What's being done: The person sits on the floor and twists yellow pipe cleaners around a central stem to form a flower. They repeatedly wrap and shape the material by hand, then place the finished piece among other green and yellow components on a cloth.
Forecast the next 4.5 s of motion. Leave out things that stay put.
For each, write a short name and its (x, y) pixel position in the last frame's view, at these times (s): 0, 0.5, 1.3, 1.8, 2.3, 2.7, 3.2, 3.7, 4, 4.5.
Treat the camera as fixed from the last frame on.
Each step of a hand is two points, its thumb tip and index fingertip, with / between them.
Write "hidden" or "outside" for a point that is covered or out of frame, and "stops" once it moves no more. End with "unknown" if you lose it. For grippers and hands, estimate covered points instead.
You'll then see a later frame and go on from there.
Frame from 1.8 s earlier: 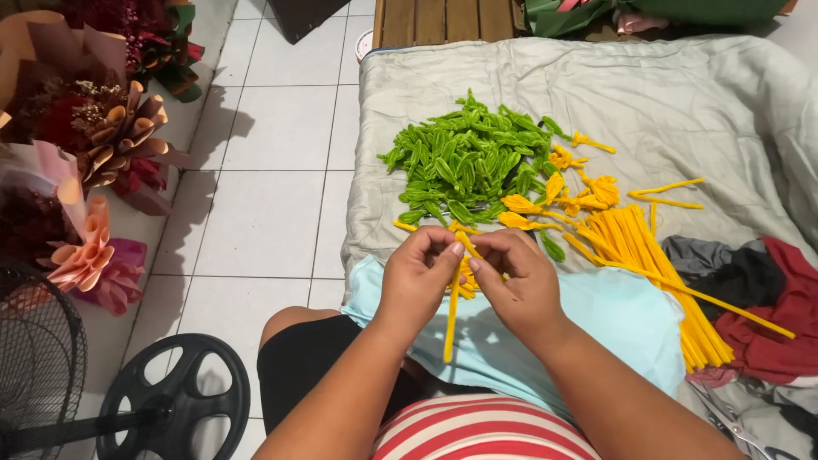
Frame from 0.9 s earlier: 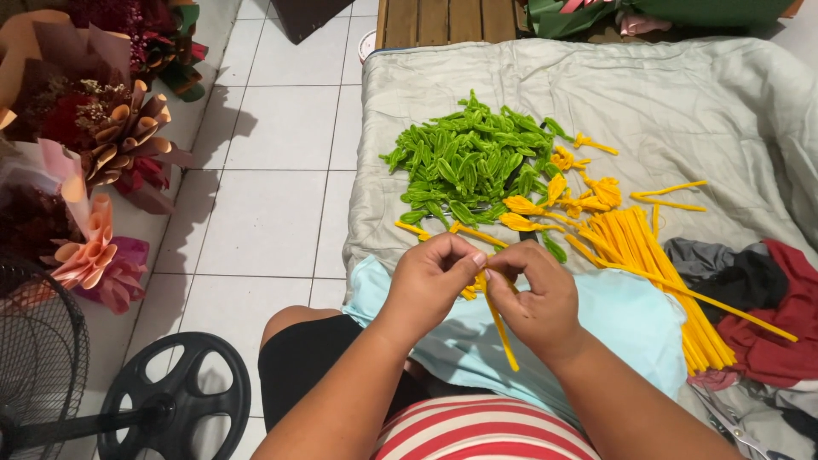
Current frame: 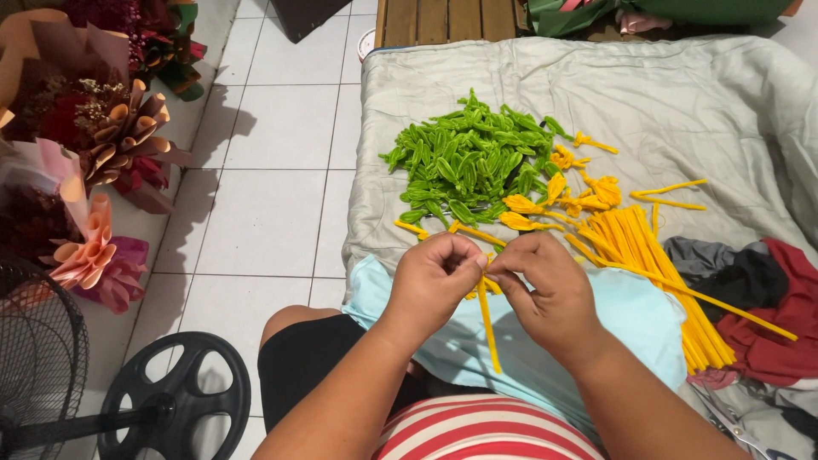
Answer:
long yellow pipe cleaner stem: (486, 307) (497, 299) (492, 262) (506, 260) (487, 266) (476, 263) (475, 263) (425, 203) (429, 210) (440, 208)
left hand: (476, 264)/(479, 263) (482, 258)/(489, 258) (494, 263)/(497, 257) (497, 267)/(504, 265) (498, 275)/(499, 252) (479, 273)/(472, 230) (468, 271)/(470, 266) (391, 232)/(391, 228) (394, 239)/(394, 237) (406, 240)/(407, 240)
right hand: (493, 265)/(490, 265) (506, 258)/(502, 259) (514, 263)/(510, 256) (519, 267)/(511, 265) (523, 267)/(515, 269) (510, 261)/(503, 266) (487, 265)/(483, 262) (448, 231)/(447, 216) (444, 263)/(437, 256) (464, 244)/(463, 237)

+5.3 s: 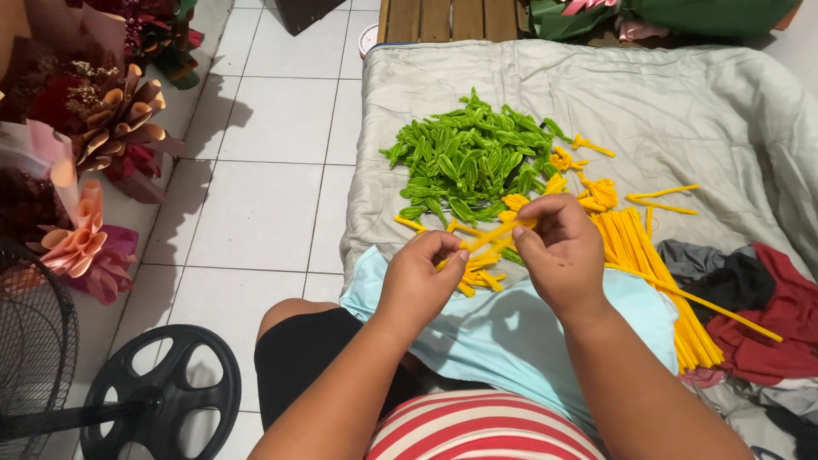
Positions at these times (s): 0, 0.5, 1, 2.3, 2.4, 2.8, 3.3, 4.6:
long yellow pipe cleaner stem: (470, 249) (476, 247) (474, 247) (493, 216) (496, 222) (505, 233) (499, 234) (501, 263)
short yellow pipe cleaner piece: (514, 227) (505, 233) (477, 256) (485, 275) (486, 259) (483, 276) (481, 284) (503, 238)
left hand: (461, 256)/(461, 250) (471, 254)/(470, 250) (466, 246)/(466, 248) (476, 242)/(479, 245) (471, 245)/(472, 246) (483, 244)/(485, 245) (469, 248)/(475, 247) (485, 275)/(500, 269)
right hand: (520, 229)/(524, 215) (517, 229)/(526, 208) (483, 255)/(488, 233) (481, 269)/(494, 237) (485, 268)/(494, 239) (491, 266)/(497, 251) (491, 264)/(488, 257) (510, 271)/(515, 273)

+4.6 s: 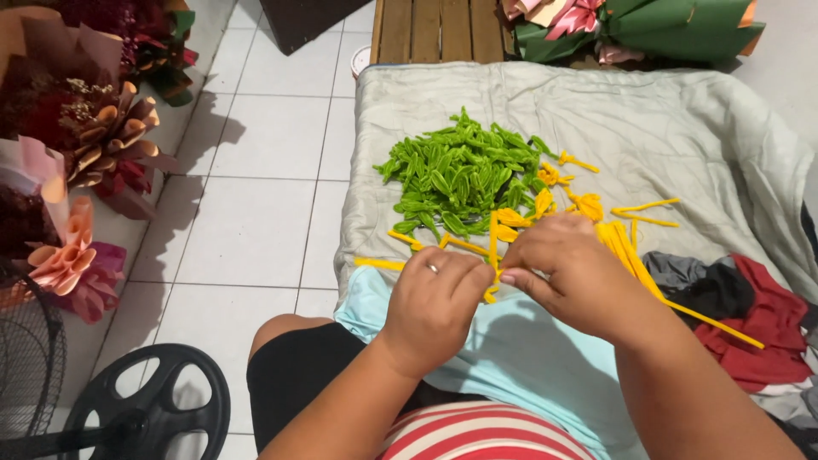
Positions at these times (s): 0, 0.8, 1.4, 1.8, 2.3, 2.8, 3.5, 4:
long yellow pipe cleaner stem: (492, 270) (498, 274) (494, 280) (517, 260) (520, 260) (511, 260) (506, 258) (502, 264)
short yellow pipe cleaner piece: (493, 245) (502, 247) (518, 323) (527, 304) (517, 308) hidden hidden hidden
left hand: (477, 280)/(491, 275) (498, 276)/(497, 273) (488, 284)/(492, 290) (494, 270)/(492, 271) (496, 265)/(493, 270) (490, 267)/(488, 269) (492, 271)/(493, 265) (487, 276)/(488, 272)
right hand: (501, 277)/(506, 279) (505, 288)/(503, 279) (505, 287)/(499, 291) (535, 267)/(522, 268) (505, 280)/(505, 276) (504, 276)/(501, 282) (498, 277)/(496, 284) (509, 283)/(504, 289)

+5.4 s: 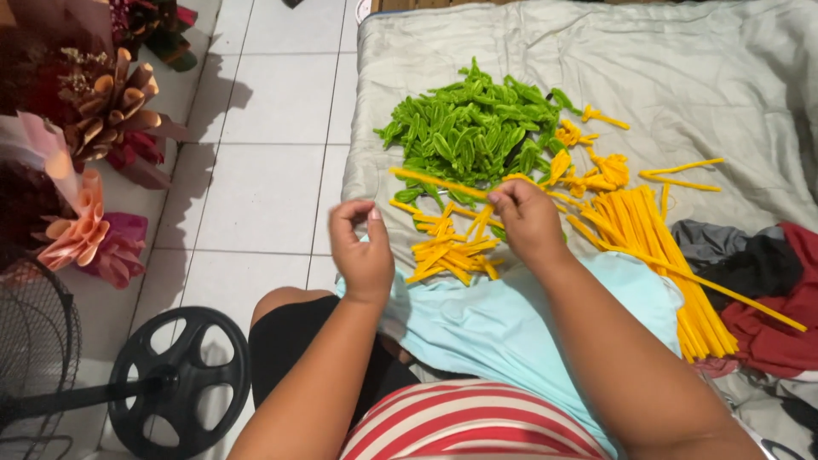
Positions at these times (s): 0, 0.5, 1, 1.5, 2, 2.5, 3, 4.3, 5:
long yellow pipe cleaner stem: (476, 193) (467, 213) (466, 214) (458, 220) (444, 222) (450, 222) (457, 212) (457, 221) (457, 222)
short yellow pipe cleaner piece: hidden (431, 252) (437, 231) (450, 224) (448, 218) (459, 226) (464, 222) (464, 238) (467, 254)
left hand: (370, 214)/(369, 207) (422, 265)/(419, 258) (427, 248)/(425, 241) (451, 236)/(442, 225) (455, 227)/(439, 225) (457, 233)/(438, 229) (456, 238)/(451, 233) (461, 231)/(461, 228) (459, 236)/(459, 233)
right hand: (492, 193)/(493, 203) (479, 212)/(485, 212) (476, 214)/(483, 216) (468, 222)/(472, 223) (460, 234)/(459, 231) (467, 230)/(465, 226) (473, 217)/(475, 214) (471, 224)/(471, 217) (474, 226)/(474, 218)

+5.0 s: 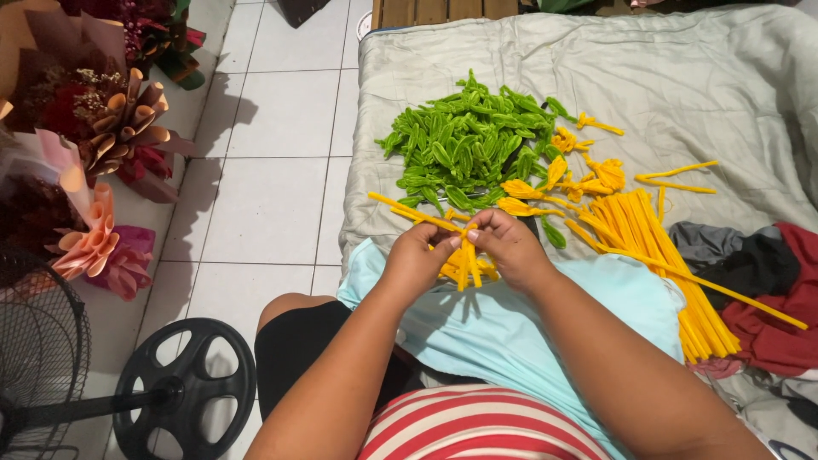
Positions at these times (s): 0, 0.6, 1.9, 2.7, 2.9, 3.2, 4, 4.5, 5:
long yellow pipe cleaner stem: (454, 229) (459, 229) (450, 239) (458, 245) (459, 234) (456, 233) (457, 239) (466, 229) (470, 220)
short yellow pipe cleaner piece: (464, 259) (468, 260) (453, 222) (464, 271) (463, 263) hidden hidden hidden hidden
left hand: (456, 242)/(456, 239) (458, 241)/(448, 236) (444, 216)/(457, 248) (457, 245)/(456, 241) (462, 240)/(454, 243) (471, 246)/(476, 259) (471, 252)/(485, 266) (484, 244)/(494, 266) (487, 248)/(505, 276)
right hand: (471, 232)/(471, 225) (473, 232)/(474, 225) (461, 245)/(463, 241) (465, 244)/(465, 241) (471, 230)/(471, 230) (468, 234)/(470, 232) (473, 231)/(473, 237) (480, 237)/(478, 235) (482, 225)/(479, 227)

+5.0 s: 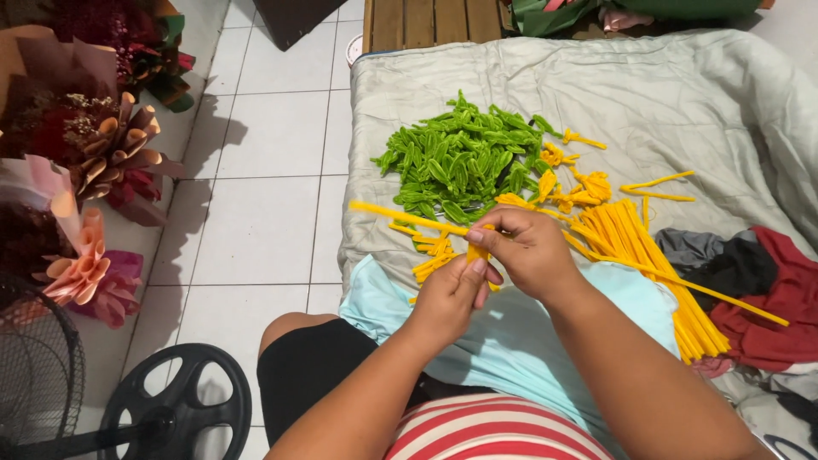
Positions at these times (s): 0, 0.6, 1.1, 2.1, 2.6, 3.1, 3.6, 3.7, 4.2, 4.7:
left hand: (478, 257)/(496, 284) (483, 262)/(502, 280) (480, 255)/(484, 252) (478, 246)/(480, 244) (480, 249)/(483, 248) (485, 248)/(486, 254) (485, 246)/(491, 252) (485, 248)/(490, 254) (488, 247)/(492, 250) (489, 243)/(493, 250)
right hand: (472, 235)/(470, 238) (485, 233)/(484, 236) (497, 247)/(493, 238) (498, 253)/(490, 255) (498, 253)/(490, 263) (502, 249)/(493, 253) (508, 246)/(501, 249) (509, 248)/(499, 250) (514, 248)/(507, 240) (524, 241)/(518, 234)

